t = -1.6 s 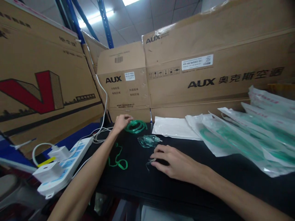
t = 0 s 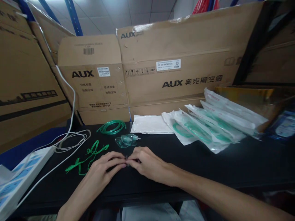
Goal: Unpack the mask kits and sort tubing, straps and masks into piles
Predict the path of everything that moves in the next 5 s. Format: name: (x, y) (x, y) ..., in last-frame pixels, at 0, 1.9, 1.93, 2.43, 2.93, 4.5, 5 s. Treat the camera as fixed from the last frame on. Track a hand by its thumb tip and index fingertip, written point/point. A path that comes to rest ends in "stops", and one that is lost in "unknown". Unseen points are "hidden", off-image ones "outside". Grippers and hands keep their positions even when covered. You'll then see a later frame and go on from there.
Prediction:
white plastic kit pouch: (179, 128) (143, 102) (143, 102) (153, 103) (157, 103) (155, 121) (152, 123)
coiled green tubing: (183, 130) (148, 104) (149, 104) (159, 108) (166, 111) (199, 97) (189, 101)
clear green oxygen mask: hidden (144, 94) (144, 95) (159, 101) (163, 104) (201, 83) (187, 86)
left hand: (125, 165)/(127, 166) (136, 99)/(133, 98) (136, 99)/(133, 98) (150, 101)/(149, 102) (156, 106)/(154, 107) (157, 116)/(154, 114) (171, 125)/(160, 120)
right hand: (126, 163)/(125, 164) (165, 115)/(161, 114) (164, 114)/(160, 112) (164, 110)/(163, 115) (169, 112)/(169, 113) (211, 97)/(210, 99) (200, 99)/(198, 101)

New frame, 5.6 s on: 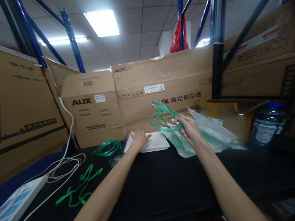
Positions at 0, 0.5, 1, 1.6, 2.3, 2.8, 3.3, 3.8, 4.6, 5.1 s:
coiled green tubing: (166, 121) (166, 184) (166, 191) (165, 195) (167, 196) (168, 190) (165, 197) (179, 204) (175, 188) (176, 190)
clear green oxygen mask: (159, 107) (149, 168) (146, 170) (145, 170) (145, 173) (134, 178) (128, 180) (125, 172) (129, 187) (129, 187)
green elastic strap: hidden (159, 176) (153, 183) (153, 180) (149, 185) (144, 182) (136, 177) (132, 169) (128, 178) (128, 178)
left hand: (149, 135)/(145, 132) (149, 159)/(151, 160) (155, 174)/(156, 168) (154, 171)/(150, 172) (155, 176)/(155, 175) (141, 175)/(143, 172) (130, 167)/(133, 164) (129, 166)/(129, 160) (157, 168)/(158, 166) (171, 163)/(169, 168)
right hand: (176, 117)/(176, 120) (168, 162)/(167, 167) (163, 174)/(159, 167) (156, 168)/(157, 175) (153, 175)/(156, 181) (155, 171)/(161, 181) (163, 188)/(172, 176) (181, 180)/(174, 175) (173, 168)/(170, 166) (172, 163)/(172, 167)

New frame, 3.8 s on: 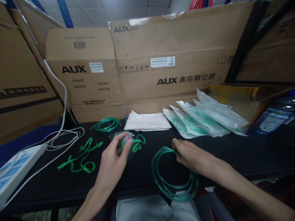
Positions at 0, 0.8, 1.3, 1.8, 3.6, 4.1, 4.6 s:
coiled green tubing: (175, 174) (173, 162) (173, 164) (132, 102) (106, 123) stops
clear green oxygen mask: (126, 146) (131, 159) (131, 159) (131, 159) (132, 156) (140, 158) (157, 138)
green elastic strap: (138, 143) (133, 152) (133, 152) (133, 152) (135, 150) (143, 154) (156, 148)
left hand: (131, 140)/(130, 136) (157, 145)/(159, 144) (174, 142)/(170, 146) (122, 97)/(124, 101) unknown
right hand: (179, 156)/(173, 152) (174, 146)/(170, 144) (173, 141)/(172, 145) (185, 124)/(182, 113) (136, 155)/(129, 147) (147, 153)/(141, 151) (159, 137)/(160, 138)

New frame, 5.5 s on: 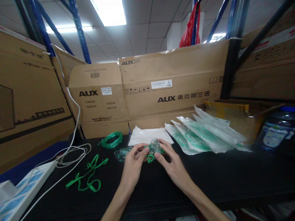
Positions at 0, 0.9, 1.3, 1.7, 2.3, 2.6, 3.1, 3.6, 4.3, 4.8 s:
clear green oxygen mask: (155, 147) (171, 155) (166, 157) (163, 164) (165, 151) (162, 152) (160, 151) (165, 147) (155, 153) (161, 149)
green elastic strap: (150, 157) (156, 167) (155, 168) (154, 163) (152, 163) (154, 165) (153, 164) (155, 179) (144, 169) (113, 157)
left hand: (149, 148)/(149, 147) (159, 158)/(160, 161) (158, 157)/(159, 164) (157, 160)/(157, 170) (161, 158)/(156, 151) (160, 159)/(159, 168) (156, 161)/(153, 173) (158, 179)/(148, 187) (152, 158)/(154, 167) (114, 143)/(111, 154)
right hand: (154, 152)/(152, 145) (170, 162)/(166, 151) (161, 160)/(158, 157) (161, 158)/(160, 162) (167, 149)/(162, 144) (164, 150)/(159, 146) (159, 156)/(162, 146) (160, 150)/(167, 144) (153, 159)/(157, 148) (158, 152)/(161, 144)

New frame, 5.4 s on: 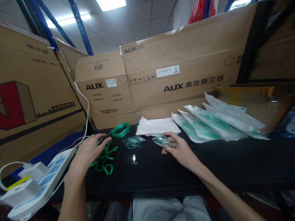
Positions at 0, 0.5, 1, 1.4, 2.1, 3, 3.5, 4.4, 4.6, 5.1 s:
clear green oxygen mask: (163, 141) (153, 140) (162, 141) (162, 142) (165, 145) (164, 148) (164, 150) (161, 150) (161, 151) (160, 154)
metal nose clip: hidden (153, 146) (157, 143) (158, 143) (162, 139) (162, 140) (160, 146) (154, 146) (151, 148) (150, 151)
left hand: (112, 138)/(108, 137) (152, 134)/(155, 138) (157, 139)/(161, 142) (158, 143)/(159, 140) (160, 142)/(160, 143) (161, 143)/(162, 145) (161, 151)/(164, 142) (154, 150)/(155, 144) (154, 153)/(156, 146) (154, 157)/(155, 149)
right hand: (162, 145)/(162, 137) (156, 153)/(156, 138) (161, 142)/(161, 134) (161, 145)/(160, 139) (164, 142)/(160, 137) (163, 143)/(158, 144) (162, 142)/(158, 145) (156, 152)/(154, 150) (155, 153)/(154, 153) (154, 153)/(155, 156)

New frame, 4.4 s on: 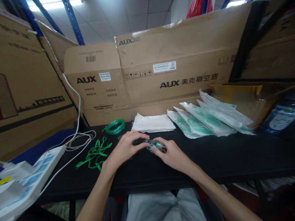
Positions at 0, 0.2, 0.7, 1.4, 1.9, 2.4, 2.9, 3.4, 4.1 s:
clear green oxygen mask: (156, 146) (156, 147) (156, 150) (155, 153) (145, 135) (133, 135) (130, 139) (130, 140) (127, 139)
metal nose clip: (149, 142) (146, 144) (145, 147) (140, 153) (137, 157) (137, 157) (137, 157) (137, 157) hidden
left hand: (149, 146)/(151, 140) (149, 149)/(151, 142) (149, 153)/(150, 145) (146, 152)/(147, 148) (135, 149)/(135, 140) (128, 137)/(130, 135) (128, 136)/(131, 135) (128, 137)/(132, 134) (124, 158)/(126, 155)
right hand: (151, 148)/(149, 146) (150, 149)/(149, 149) (149, 149)/(149, 152) (148, 155)/(150, 156) (146, 139)/(143, 133) (138, 137)/(137, 128) (138, 141)/(134, 134) (137, 142)/(133, 135) (130, 154)/(124, 155)

